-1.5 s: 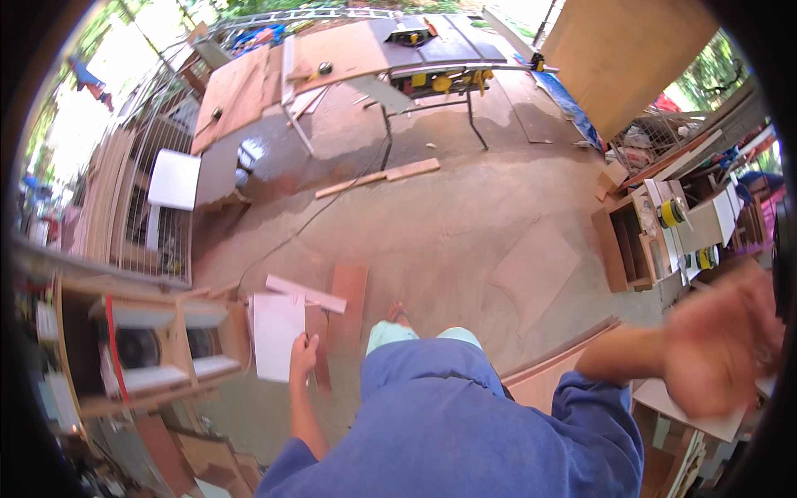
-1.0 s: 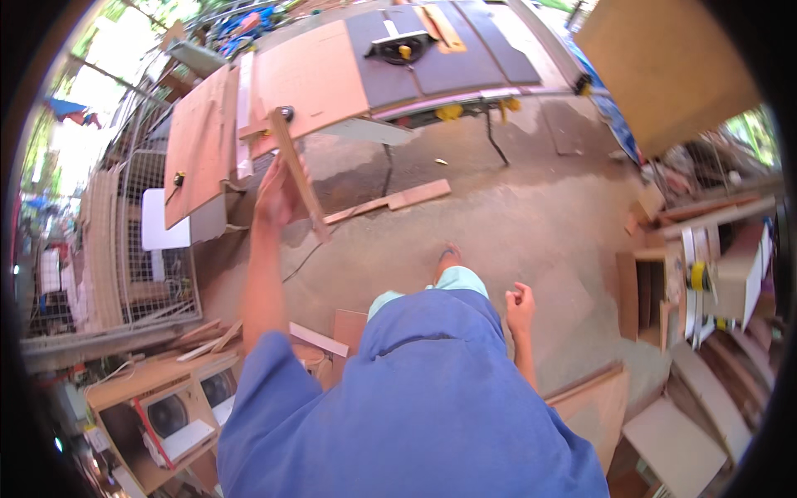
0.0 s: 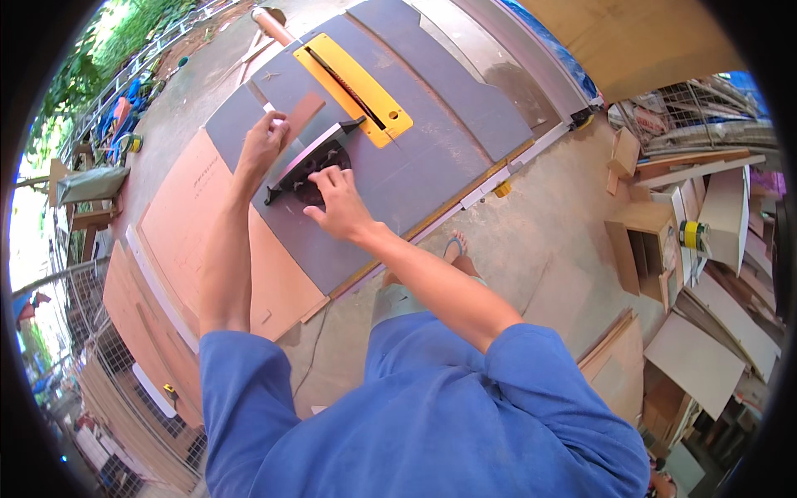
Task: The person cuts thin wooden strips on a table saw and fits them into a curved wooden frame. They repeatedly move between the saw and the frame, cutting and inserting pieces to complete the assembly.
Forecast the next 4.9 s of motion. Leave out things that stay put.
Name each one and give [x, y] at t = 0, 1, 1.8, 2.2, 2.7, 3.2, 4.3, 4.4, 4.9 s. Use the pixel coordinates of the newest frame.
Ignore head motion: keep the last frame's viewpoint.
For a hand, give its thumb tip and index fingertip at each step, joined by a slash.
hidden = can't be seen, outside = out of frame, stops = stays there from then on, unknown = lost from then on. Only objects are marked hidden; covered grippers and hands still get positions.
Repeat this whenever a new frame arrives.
short reddish plywood strip: [289, 128] [354, 165] [346, 161] stops
black miter gauge with yellow knob: [316, 169] [350, 202] [345, 203] [346, 208] [351, 227] stops
left hand: [288, 123]/[288, 118] [350, 161]/[349, 155] [373, 176]/[353, 146] [372, 179]/[351, 145] [366, 182]/[353, 143] stops
right hand: [309, 209]/[312, 178] [347, 229]/[352, 221] [348, 227]/[347, 215] [347, 236]/[344, 222] [346, 252]/[348, 239] stops

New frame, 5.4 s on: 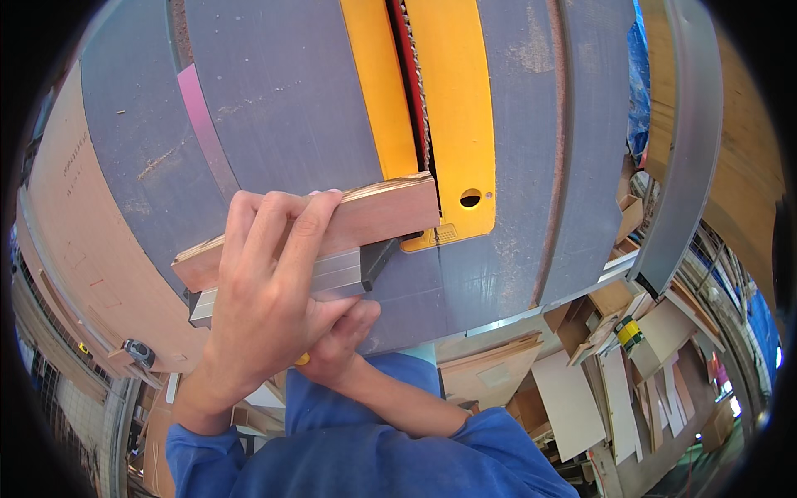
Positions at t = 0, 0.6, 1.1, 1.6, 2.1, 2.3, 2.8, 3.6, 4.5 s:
black miter gauge with yellow knob: [299, 301] [299, 301] [300, 301] [300, 303] [300, 303] [299, 302] [294, 307] [293, 302] [289, 285]
left hand: [330, 290]/[337, 197] [334, 289]/[328, 202] [331, 289]/[333, 199] [331, 290]/[334, 198] [328, 291]/[334, 200] [325, 290]/[344, 194] [327, 296]/[340, 195] [323, 292]/[339, 195] [330, 268]/[309, 203]

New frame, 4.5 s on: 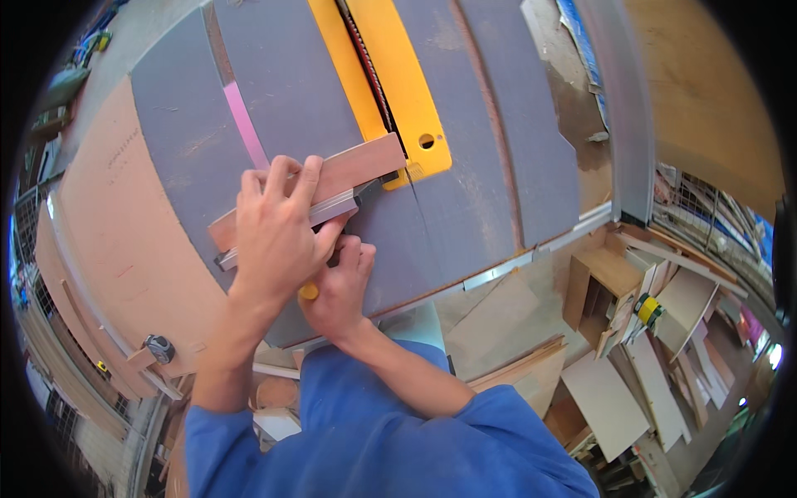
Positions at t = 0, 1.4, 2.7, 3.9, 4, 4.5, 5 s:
short reddish plywood strip: [309, 187] [326, 228] [329, 227] [326, 221] [323, 207] [311, 182] [299, 159]
black miter gauge with yellow knob: [303, 249] [328, 269] [330, 268] [327, 269] [322, 258] [310, 235] [297, 210]
left hand: [335, 216]/[317, 161] [367, 236]/[321, 220] [355, 239]/[314, 216] [348, 244]/[308, 221] [344, 234]/[303, 212] [333, 209]/[290, 189] [320, 185]/[276, 163]
right hand: [304, 276]/[303, 254] [348, 236]/[322, 221] [326, 278]/[317, 267] [305, 281]/[330, 280] [301, 271]/[325, 272] [288, 250]/[312, 249] [270, 231]/[296, 223]

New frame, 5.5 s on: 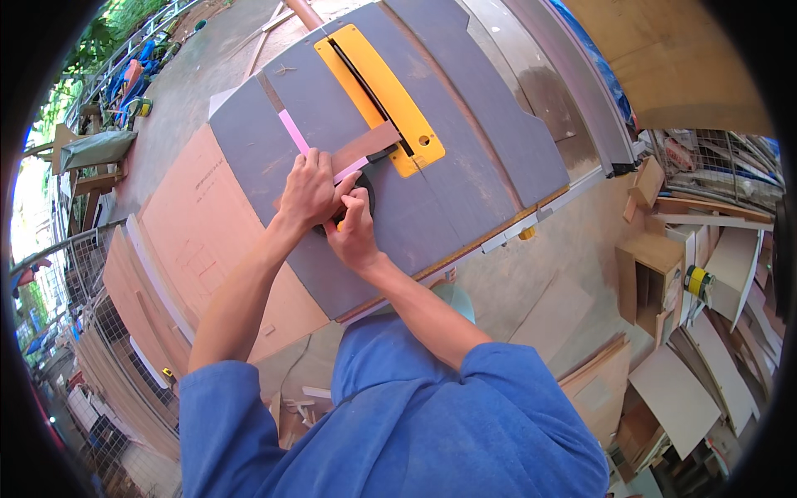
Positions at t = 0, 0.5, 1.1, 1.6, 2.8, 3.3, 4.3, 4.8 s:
short reddish plywood strip: [339, 161] [326, 146] [316, 130] [357, 195] stops
black miter gauge with yellow knob: [341, 194] [330, 181] [321, 160] [362, 227] stops
left hand: [355, 174]/[324, 169] [348, 156]/[317, 151] [340, 137]/[309, 131] [378, 207]/[347, 198] [380, 209]/[349, 198] [379, 207]/[348, 194] [386, 206]/[353, 194] [373, 199]/[348, 189]
right hand: [326, 210]/[342, 198] [316, 192]/[331, 179] [309, 174]/[326, 160] [350, 241]/[369, 231] [351, 244]/[368, 235] [351, 240]/[370, 233] [388, 272]/[406, 268] [407, 240]/[388, 234]

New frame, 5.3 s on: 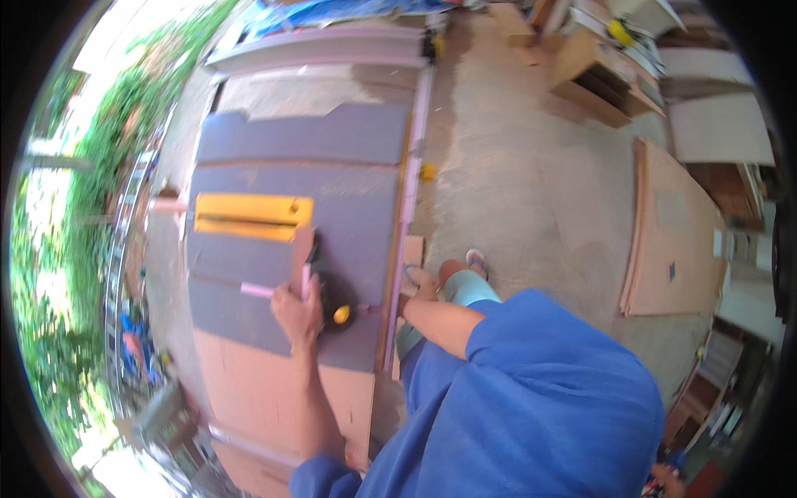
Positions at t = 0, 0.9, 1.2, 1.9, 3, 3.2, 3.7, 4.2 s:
short reddish plywood strip: [301, 276] hidden hidden [726, 327] [733, 378] [732, 376] [731, 382] [730, 383]
left hand: [313, 279]/[291, 287] [527, 229]/[510, 216] [575, 226]/[561, 213] [725, 333]/[722, 327] [732, 378]/[733, 376] [732, 376]/[732, 374] [731, 383]/[731, 381] [731, 384]/[733, 381]
right hand: [364, 289]/[370, 292] [563, 321]/[558, 331] [601, 343]/[594, 346] [726, 339]/[726, 327] [734, 389]/[740, 390] [734, 386]/[739, 386] [723, 399]/[722, 401] [730, 385]/[729, 383]

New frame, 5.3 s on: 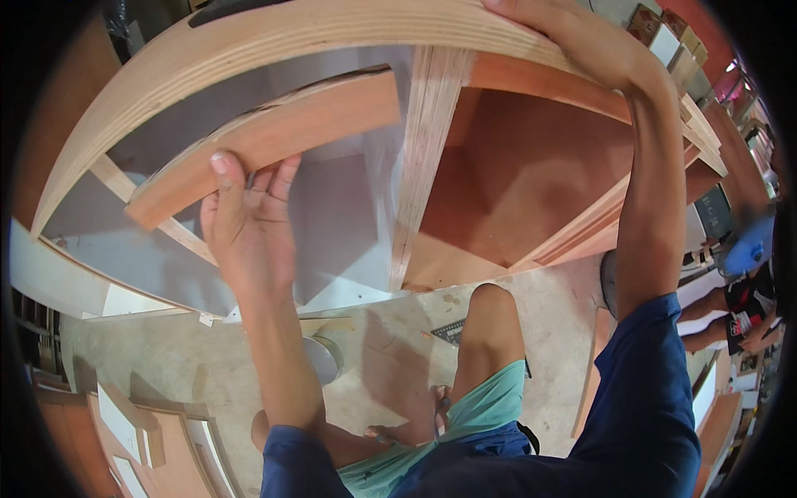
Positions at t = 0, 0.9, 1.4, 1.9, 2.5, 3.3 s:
short reddish plywood strip: [259, 137] [233, 111] [242, 101] [262, 109] [251, 116] [248, 117]
left hand: [214, 158]/[242, 135] [223, 104]/[260, 82] [253, 95]/[289, 75] [273, 112]/[310, 86] [255, 108]/[288, 90] [221, 120]/[248, 92]
right hand: outside [495, 4]/outside outside [498, 4]/[485, 3] [491, 7]/[478, 3] [455, 6]/outside

